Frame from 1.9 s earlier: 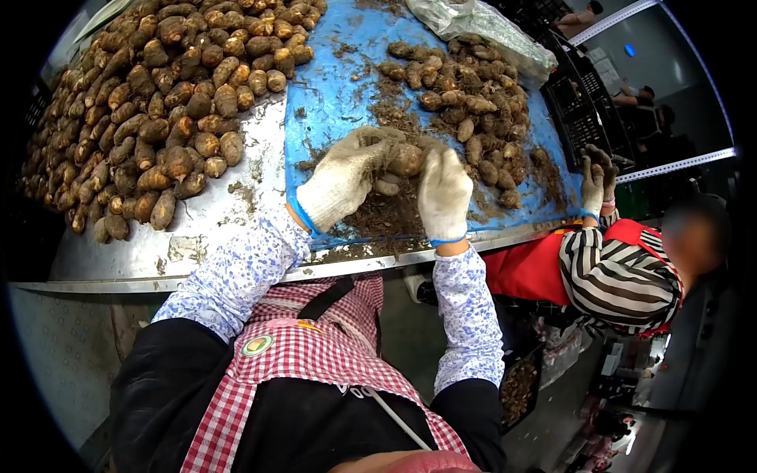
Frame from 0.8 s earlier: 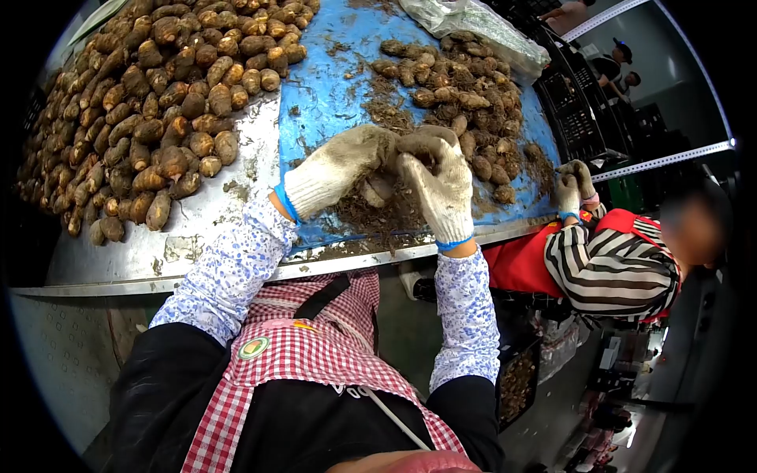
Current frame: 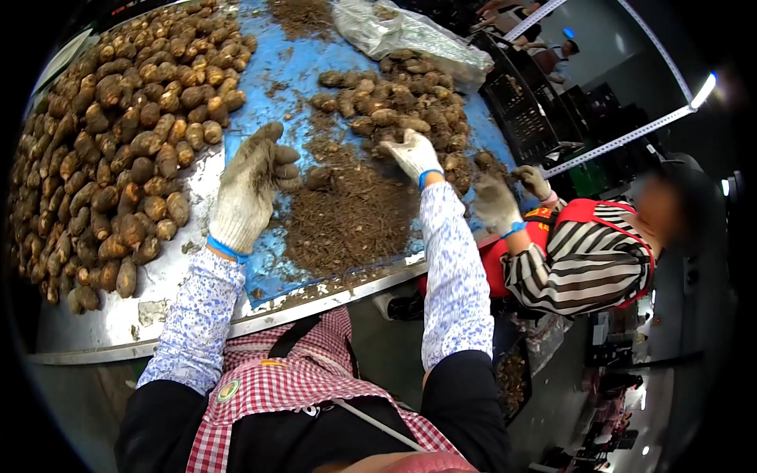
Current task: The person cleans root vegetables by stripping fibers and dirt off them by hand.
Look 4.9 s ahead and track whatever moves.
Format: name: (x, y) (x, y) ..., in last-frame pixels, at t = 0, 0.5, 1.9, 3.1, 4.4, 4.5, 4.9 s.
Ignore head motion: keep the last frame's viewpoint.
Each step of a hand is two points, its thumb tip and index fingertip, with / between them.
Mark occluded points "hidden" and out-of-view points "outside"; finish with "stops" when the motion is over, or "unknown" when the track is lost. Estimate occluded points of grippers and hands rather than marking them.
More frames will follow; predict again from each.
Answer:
brown taro with white tip: (389, 138) (331, 213) (320, 194) (323, 211) (345, 206) (341, 199) (343, 207)
left hand: (261, 141)/(280, 129) (316, 186)/(336, 204) (296, 175)/(313, 180) (310, 178)/(330, 194) (332, 194)/(341, 184) (331, 191)/(336, 178) (303, 184)/(319, 189)
right hand: (385, 141)/(403, 135) (334, 218)/(340, 192) (327, 204)/(332, 199) (330, 216)/(335, 186) (372, 181)/(377, 175) (382, 181)/(379, 178) (344, 222)/(350, 185)

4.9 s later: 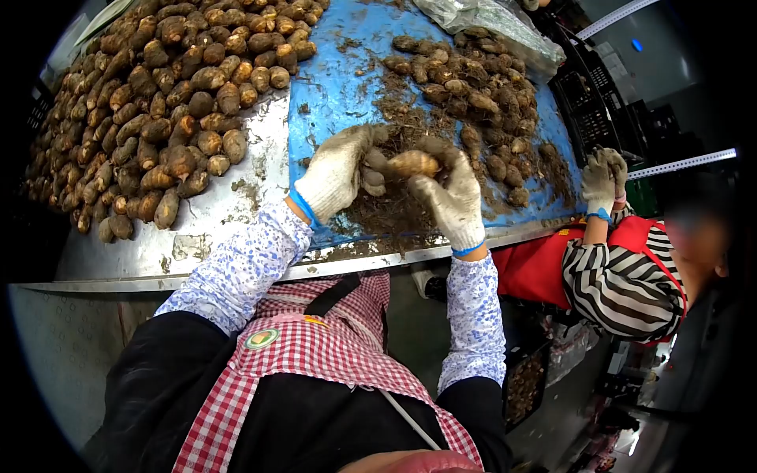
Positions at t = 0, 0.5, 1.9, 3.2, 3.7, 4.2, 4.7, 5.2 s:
brown taro with white tip: (412, 164) (288, 41) hidden hidden hidden hidden hidden hidden
elongated hairy brown taro: (471, 140) (471, 140) hidden (397, 152) (400, 155) (396, 146) (406, 156) (394, 154)
left hand: (374, 135)/(389, 144) (272, 56)/(300, 42) (388, 150)/(392, 184) (376, 135)/(395, 149) (386, 130)/(398, 155) (378, 127)/(398, 137) (385, 138)/(396, 137) (368, 134)/(376, 134)
right hand: (412, 178)/(423, 143) (489, 132)/(499, 132) (397, 175)/(405, 170) (417, 152)/(426, 127) (429, 142)/(442, 144) (399, 168)/(409, 169) (412, 163)/(417, 142) (437, 144)/(438, 142)

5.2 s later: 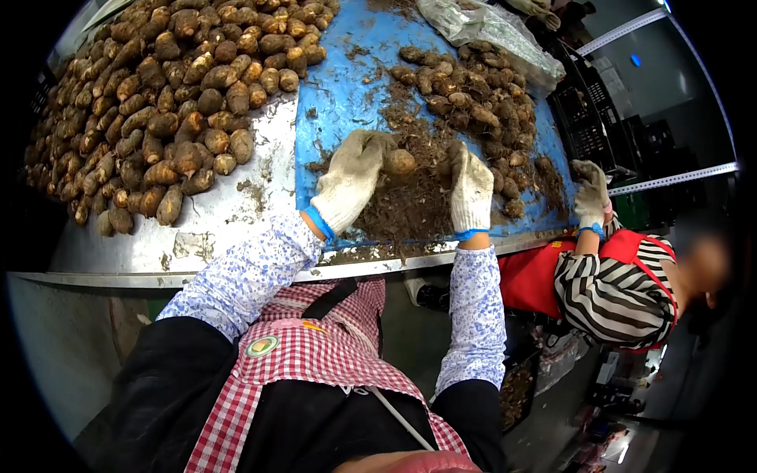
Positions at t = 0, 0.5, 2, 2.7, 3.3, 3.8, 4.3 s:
elongated hairy brown taro: (399, 163) (413, 170) (416, 169) (416, 165) (414, 163) (422, 165) (412, 166)
left hand: (377, 143)/(384, 143) (394, 155)/(408, 151) (406, 161)/(412, 155) (400, 159)/(409, 145) (395, 163)/(410, 143) (408, 159)/(410, 149) (411, 165)/(412, 148)
right hand: (441, 155)/(442, 153) (431, 161)/(438, 160) (418, 179)/(431, 151) (420, 175)/(427, 149) (430, 165)/(426, 148) (449, 149)/(458, 153) (416, 182)/(425, 150)

